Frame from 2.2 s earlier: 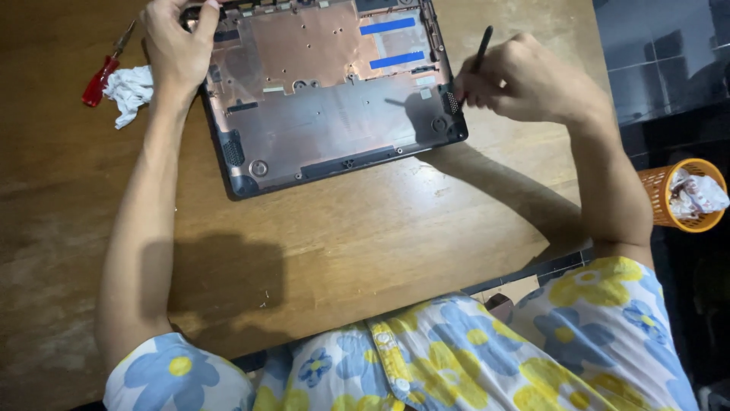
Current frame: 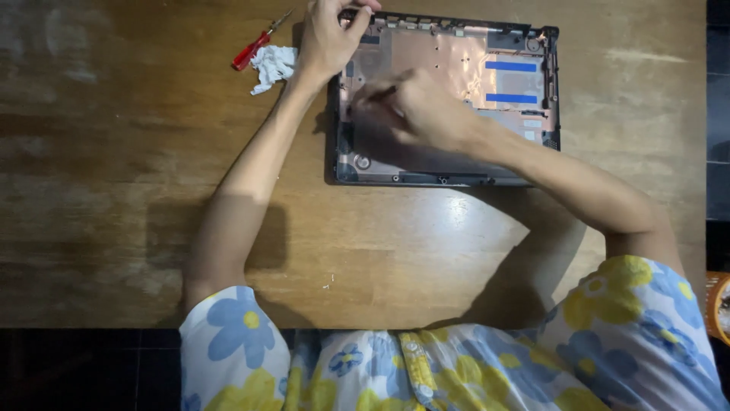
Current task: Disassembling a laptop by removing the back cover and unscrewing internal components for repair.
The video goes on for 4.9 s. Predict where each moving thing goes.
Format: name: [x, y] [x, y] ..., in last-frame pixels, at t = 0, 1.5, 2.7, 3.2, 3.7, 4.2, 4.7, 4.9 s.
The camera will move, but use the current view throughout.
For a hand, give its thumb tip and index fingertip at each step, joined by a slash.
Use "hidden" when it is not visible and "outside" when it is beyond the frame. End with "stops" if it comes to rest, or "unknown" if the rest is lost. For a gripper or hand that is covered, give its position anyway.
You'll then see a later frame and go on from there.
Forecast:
thin black brush: [382, 94] [255, 20] stops
crumpled white tissue: [273, 66] [259, 86] [443, 128] [500, 128] [482, 147] [424, 116] [366, 125] [387, 56]
right hand: [363, 110]/[352, 114] [257, 62]/[254, 68] [450, 137]/[454, 137] [508, 139]/[509, 134] [497, 154]/[494, 149] [437, 139]/[429, 142] [356, 128]/[368, 125] [404, 51]/[406, 49]

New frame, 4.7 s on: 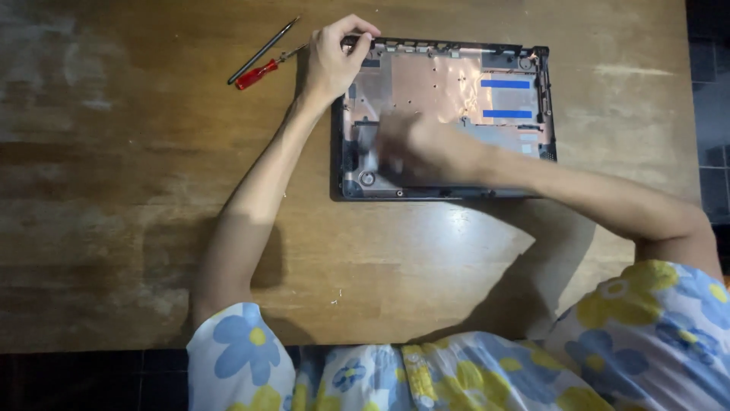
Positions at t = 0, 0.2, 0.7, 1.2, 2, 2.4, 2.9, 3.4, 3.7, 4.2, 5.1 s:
laptop back cover with copper lining: [447, 119] [447, 119] [447, 119] [447, 119] [447, 119] [447, 119] [447, 119] [447, 119] [447, 119] [448, 98] [423, 70]
crumpled white tissue: [372, 148] [391, 81] [447, 101] [496, 57] [490, 81] [481, 85] [461, 57] [294, 117] [292, 108] [287, 89] [287, 89]
left hand: [368, 33]/[379, 35] [368, 32]/[381, 35] [369, 32]/[381, 33] [370, 30]/[382, 31] [372, 28]/[385, 23] [373, 27]/[386, 24] [362, 11]/[374, 18] [321, 5]/[337, 5] [347, 68]/[340, 57] [344, 32]/[343, 12] [338, 71]/[332, 85]
right hand: [363, 151]/[374, 148] [405, 76]/[407, 74] [453, 104]/[453, 103] [487, 92]/[491, 83] [469, 103]/[471, 101] [464, 112]/[464, 109] [446, 77]/[441, 77] [298, 112]/[276, 101] [432, 61]/[424, 45] [488, 29]/[483, 21] [488, 134]/[491, 105]

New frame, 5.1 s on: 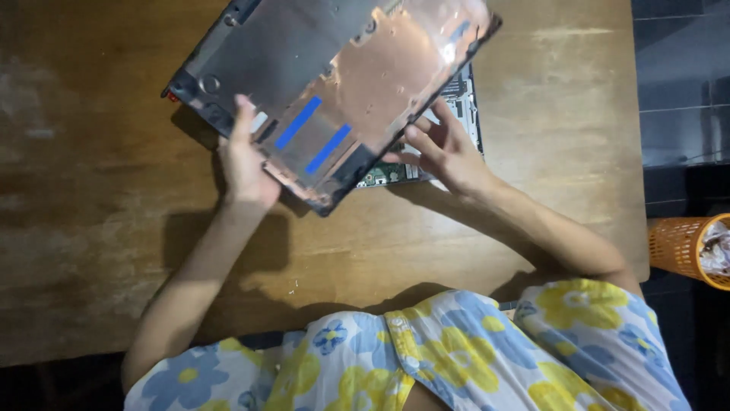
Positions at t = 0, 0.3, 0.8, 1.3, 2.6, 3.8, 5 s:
laptop back cover with copper lining: [333, 74] [318, 71] [320, 77] [329, 97] [367, 108] hidden hidden
open laptop body with battery and motherboard: [411, 148] [390, 133] [392, 126] [387, 127] [392, 122] [368, 95] [367, 101]
left hand: [246, 87]/[254, 93] [204, 84]/[234, 81] [212, 85]/[242, 89] [221, 88]/[244, 99] [295, 85]/[294, 99] [280, 61]/[253, 54] [275, 84]/[258, 67]
right hand: [403, 130]/[406, 99] [464, 107]/[477, 71] [484, 68]/[482, 76] [481, 51]/[468, 84] [484, 47]/[476, 81] [468, 22]/[466, 47] [462, 46]/[468, 45]

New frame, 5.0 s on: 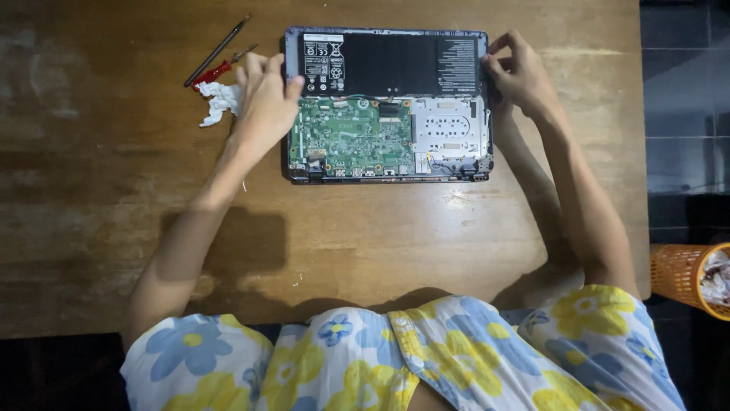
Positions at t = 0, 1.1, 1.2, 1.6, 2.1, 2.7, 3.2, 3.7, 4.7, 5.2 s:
crumpled white tissue: [220, 100] [349, 52] [337, 29] [359, 8] [413, 29] [482, 21] [395, 35] [356, 33] [308, 37] [254, 78]
left hand: [297, 81]/[281, 64] [347, 77]/[352, 82] [332, 64]/[335, 69] [356, 51]/[360, 48] [390, 67]/[406, 81] [458, 53]/[459, 70] [363, 56]/[374, 69] [350, 67]/[350, 74] [309, 73]/[317, 75] [256, 84]/[258, 85]

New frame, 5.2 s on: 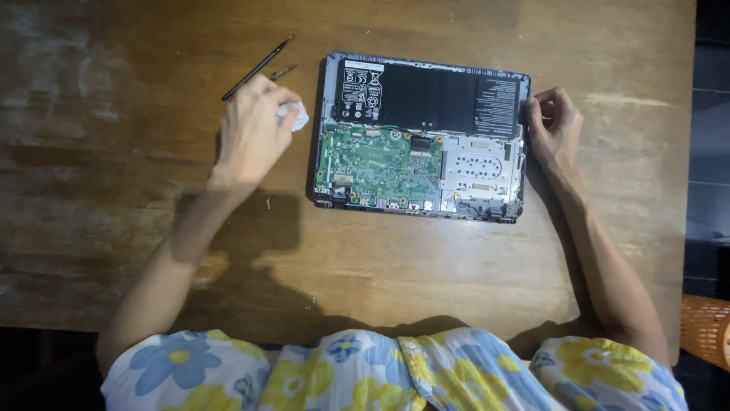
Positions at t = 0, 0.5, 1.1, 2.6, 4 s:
red-handled screwdriver: [274, 78] [259, 80] [365, 129] [345, 92] [326, 99]
crumpled white tissue: [294, 115] [254, 120] stops
left hand: [291, 105]/[293, 106] [250, 89]/[246, 82] [367, 135]/[377, 127] [322, 111]/[335, 104] [342, 105]/[339, 99]
right hand: [530, 96]/[530, 107] [531, 96]/[530, 106] [422, 164]/[434, 128] [347, 92]/[347, 90] [333, 98]/[327, 95]

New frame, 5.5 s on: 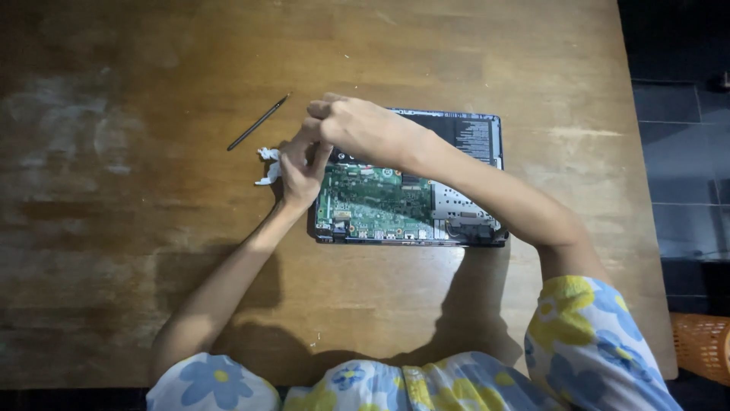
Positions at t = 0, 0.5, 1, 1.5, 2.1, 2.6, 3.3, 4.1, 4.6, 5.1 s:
right hand: [324, 139]/[324, 137] [330, 142]/[321, 134] [322, 132]/[330, 130] [336, 136]/[315, 137] [326, 140]/[318, 138] [323, 136]/[328, 127] [324, 141]/[335, 139] [334, 136]/[318, 128] [317, 138]/[321, 127] [334, 136]/[309, 127]

